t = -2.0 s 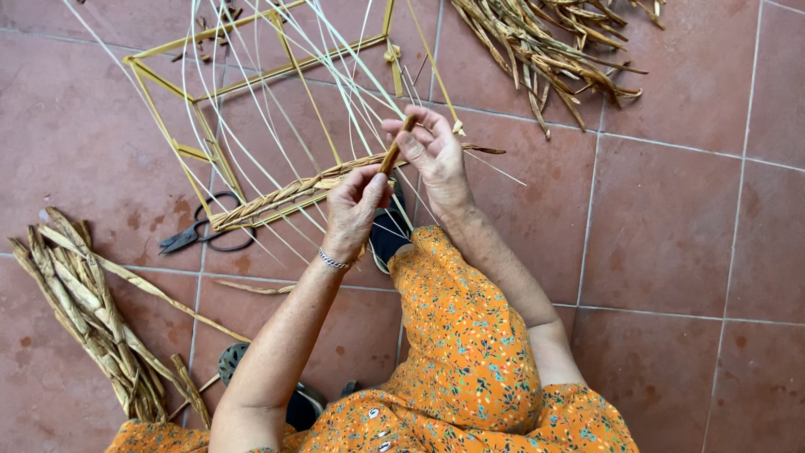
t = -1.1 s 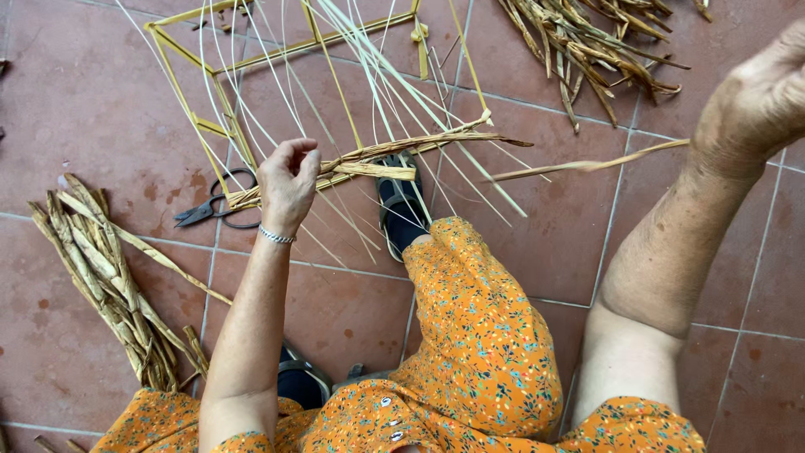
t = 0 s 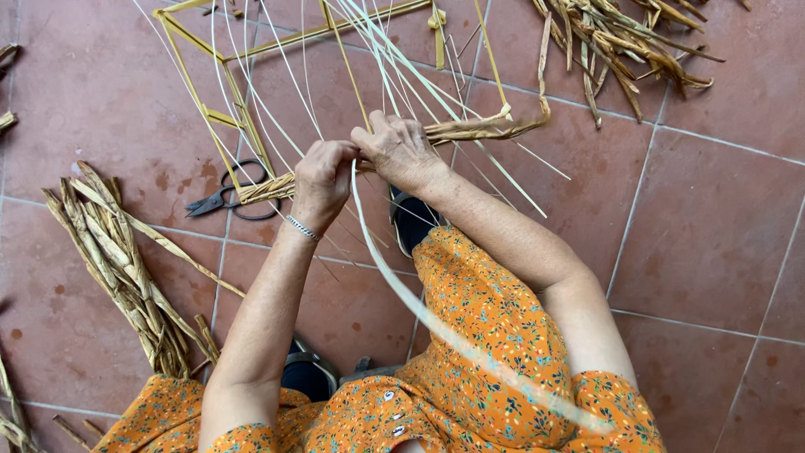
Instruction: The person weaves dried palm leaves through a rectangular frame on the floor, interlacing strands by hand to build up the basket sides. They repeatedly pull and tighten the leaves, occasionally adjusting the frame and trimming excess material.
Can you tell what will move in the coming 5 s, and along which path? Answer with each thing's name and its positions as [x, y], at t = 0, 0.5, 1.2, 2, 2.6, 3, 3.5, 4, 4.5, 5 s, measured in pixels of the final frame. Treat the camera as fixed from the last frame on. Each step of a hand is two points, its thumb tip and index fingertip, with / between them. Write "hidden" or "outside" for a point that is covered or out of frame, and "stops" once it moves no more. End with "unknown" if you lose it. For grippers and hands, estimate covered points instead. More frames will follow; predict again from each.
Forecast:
dried palm leaf strand: [503, 128] [516, 165] [508, 165] [511, 158] [515, 170] [517, 168] [516, 167] [526, 159] hidden hidden
left hand: [353, 159]/[351, 156] [357, 143]/[341, 115] [361, 136]/[345, 114] [359, 110]/[359, 123] [373, 120]/[359, 121] [368, 114]/[361, 117] [369, 174]/[356, 161] [372, 160]/[372, 142] [396, 127]/[384, 127] [385, 156]/[384, 128]
right hand: [358, 152]/[368, 139] [402, 188]/[405, 158] [385, 129]/[376, 116] [374, 119]/[380, 111] [401, 150]/[421, 153] [412, 142]/[430, 146] [410, 146]/[434, 145] [434, 143]/[447, 135] [447, 162]/[461, 149] [433, 111]/[425, 102]

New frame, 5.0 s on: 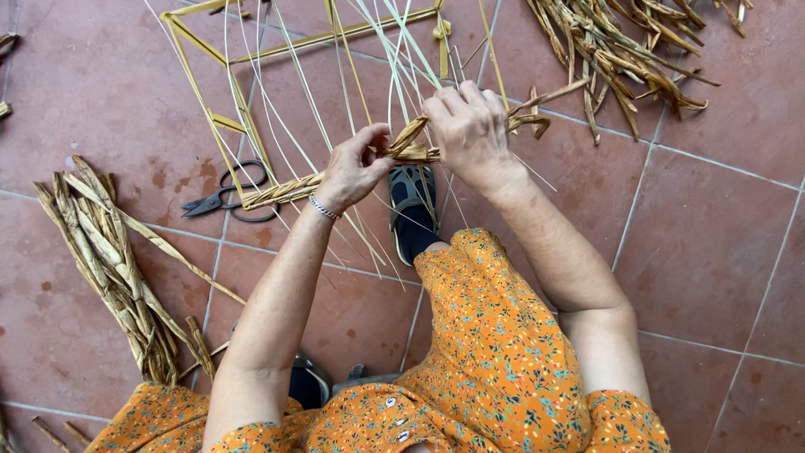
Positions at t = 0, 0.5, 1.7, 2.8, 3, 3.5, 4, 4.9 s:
left hand: [386, 163]/[386, 135] [383, 124]/[377, 114] [404, 168]/[393, 155] [393, 137]/[370, 91] [391, 132]/[389, 126] [399, 153]/[404, 134] [394, 144]/[403, 127] [395, 142]/[393, 132]
right hand: [436, 121]/[429, 112] [432, 148]/[439, 124] [434, 94]/[453, 88] [429, 160]/[437, 143] [443, 177]/[445, 154] [453, 130]/[459, 119] [432, 147]/[426, 145] [424, 155]/[419, 146]

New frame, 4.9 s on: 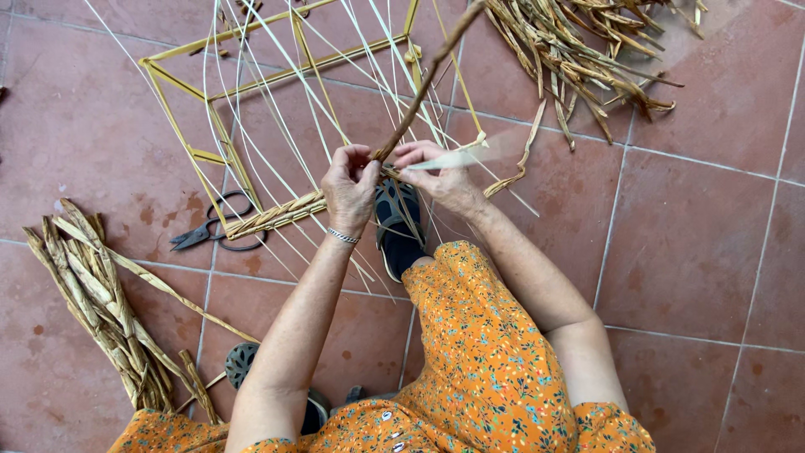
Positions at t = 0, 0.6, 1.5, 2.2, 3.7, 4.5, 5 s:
left hand: [376, 163]/[374, 153] [391, 173]/[381, 167] [387, 161]/[378, 143] [385, 148]/[364, 117] [386, 155]/[371, 129] [389, 154]/[351, 105] [339, 182]/[311, 140]
right hand: [405, 173]/[400, 165] [396, 155]/[392, 145] [402, 166]/[403, 147] [418, 176]/[428, 163] [466, 155]/[476, 150] [392, 118]/[394, 95] [451, 63]/[457, 61]

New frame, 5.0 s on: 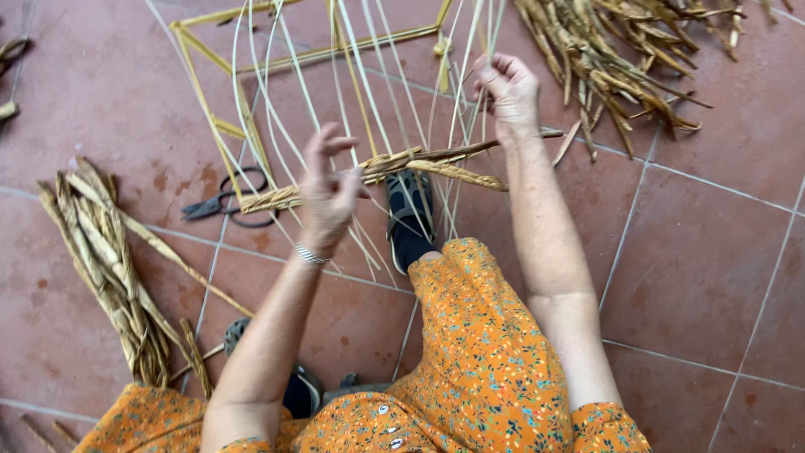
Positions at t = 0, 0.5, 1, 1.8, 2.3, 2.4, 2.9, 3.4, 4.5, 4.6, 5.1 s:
dried palm leaf strand: [159, 245] [159, 245] [171, 250] [320, 93] [758, 54] outside [557, 189] [565, 152] [580, 160] [580, 161] [599, 175]
left hand: [355, 168]/[332, 124] [87, 258]/[67, 265] [203, 229]/[198, 235] [343, 205]/[336, 180] [386, 171]/[383, 151] [402, 156]/[394, 132] [398, 175]/[396, 170] [398, 172]/[393, 167] [406, 151]/[415, 132] [406, 167]/[416, 137] [418, 166]/[413, 159]
right hand: [480, 59]/[486, 59] [489, 77]/[496, 54] [474, 80]/[479, 57] [356, 80]/[333, 81] [803, 35]/outside [699, 37]/[700, 25] [420, 149]/[432, 147] [411, 158]/[418, 149] [475, 161]/[487, 150] [465, 135]/[476, 129] [458, 128]/[473, 119]

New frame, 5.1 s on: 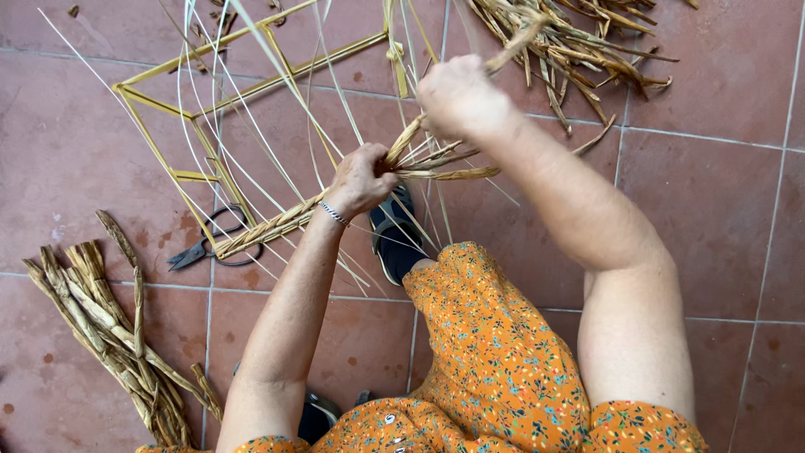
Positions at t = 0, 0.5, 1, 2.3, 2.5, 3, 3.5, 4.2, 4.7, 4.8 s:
dried palm leaf strand: [572, 152] [526, 155] [533, 153] [526, 174] [531, 172] [523, 184] [526, 188] hidden hidden hidden
left hand: [395, 173]/[389, 166] [387, 146]/[377, 149] [386, 155]/[375, 150] [172, 212]/[157, 204] [315, 207]/[310, 191] [364, 176]/[353, 159] [365, 172]/[364, 168] [380, 213]/[387, 176] [387, 183]/[376, 163] [381, 197]/[374, 173]
right hand: [427, 128]/[440, 116] [479, 139]/[491, 116] [394, 155]/[406, 129] [435, 173]/[459, 172] [441, 182]/[465, 174] [446, 195]/[461, 197] [435, 223]/[441, 201] [408, 158]/[403, 142] [446, 173]/[452, 148] [421, 187]/[431, 155]

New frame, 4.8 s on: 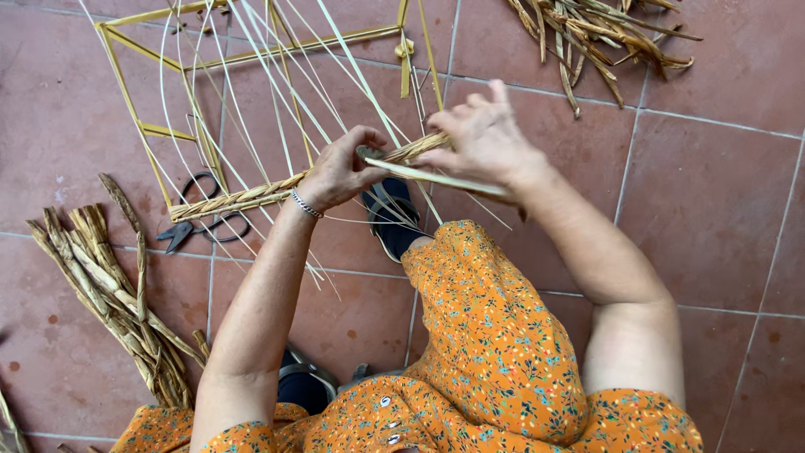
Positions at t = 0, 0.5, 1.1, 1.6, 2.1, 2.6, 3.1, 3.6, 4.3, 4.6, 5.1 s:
left hand: [386, 172]/[380, 148] [385, 150]/[376, 147] [382, 151]/[364, 121] [397, 140]/[387, 139] [407, 161]/[395, 139] [393, 169]/[399, 137] [428, 169]/[404, 160] [406, 160]/[402, 151] [412, 152]/[394, 82] [413, 151]/[386, 94] [412, 169]/[424, 145]
right hand: [427, 163]/[439, 130] [389, 155]/[415, 146] [419, 175]/[433, 174] [420, 151]/[421, 140] [429, 136]/[445, 109] [452, 173]/[461, 163] [476, 130]/[493, 119] [415, 149]/[433, 137] [435, 165]/[452, 153] [442, 184]/[447, 161] [458, 145]/[457, 131]

